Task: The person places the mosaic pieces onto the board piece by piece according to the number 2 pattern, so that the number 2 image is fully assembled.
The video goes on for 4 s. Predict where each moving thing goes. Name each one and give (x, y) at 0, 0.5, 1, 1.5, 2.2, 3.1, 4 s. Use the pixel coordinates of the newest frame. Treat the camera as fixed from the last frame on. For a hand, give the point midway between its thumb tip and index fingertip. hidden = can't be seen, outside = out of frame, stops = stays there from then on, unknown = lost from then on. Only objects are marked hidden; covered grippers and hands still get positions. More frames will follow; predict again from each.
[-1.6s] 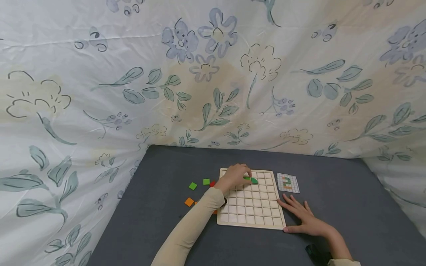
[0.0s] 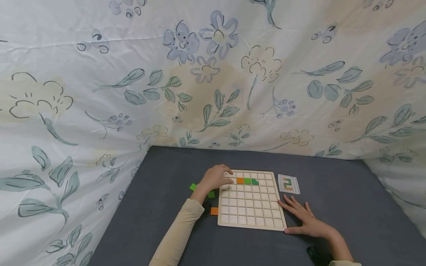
light green square tile: (207, 183) (207, 183) (207, 183) (207, 183) (207, 183) (215, 179) (238, 182)
left hand: (235, 179) (225, 178) (216, 181) (210, 185) (207, 186) (215, 181) (238, 184)

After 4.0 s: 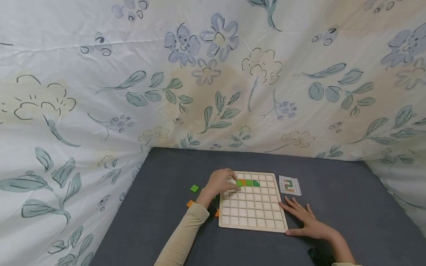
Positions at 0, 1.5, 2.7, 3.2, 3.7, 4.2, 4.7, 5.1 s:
light green square tile: (239, 183) (255, 189) stops
left hand: (239, 185) (256, 191) (256, 192) (257, 192) (256, 192) (253, 191) (246, 188) (239, 185)

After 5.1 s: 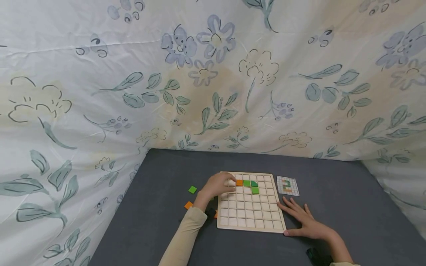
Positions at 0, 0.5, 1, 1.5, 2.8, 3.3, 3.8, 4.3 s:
left hand: (237, 186) (230, 187) (221, 188) (214, 191) (200, 208) (196, 211) (195, 212) (196, 214)

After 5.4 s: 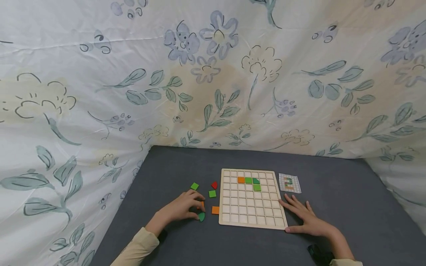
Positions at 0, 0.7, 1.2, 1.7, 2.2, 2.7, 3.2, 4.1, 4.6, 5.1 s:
dark green quarter-circle tile: (202, 216) (209, 214) (218, 211) (223, 209) (230, 206) (237, 201) (245, 197) (255, 194) stops
left hand: (203, 218) (210, 215) (219, 211) (226, 209) (232, 205) (239, 202) (248, 197) (257, 195) stops

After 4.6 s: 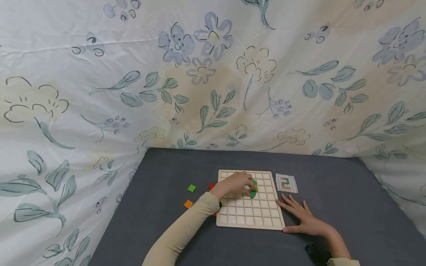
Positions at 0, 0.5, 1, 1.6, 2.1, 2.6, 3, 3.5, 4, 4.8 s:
left hand: (255, 195) (255, 195) (257, 197) (256, 197) (251, 194) (245, 192) (238, 191) (230, 190) (220, 188) (204, 188)

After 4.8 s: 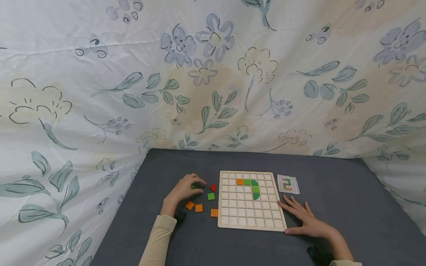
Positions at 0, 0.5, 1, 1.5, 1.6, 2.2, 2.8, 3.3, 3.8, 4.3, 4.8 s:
light green square tile: (194, 187) (194, 187) (193, 189) (194, 190) (194, 190) (201, 187) (218, 185) (229, 188) (238, 191) (243, 194) (247, 195)
left hand: (205, 189) (198, 190) (193, 190) (194, 191) (194, 191) (201, 189) (218, 187) (229, 189) (239, 194) (244, 196) (247, 197)

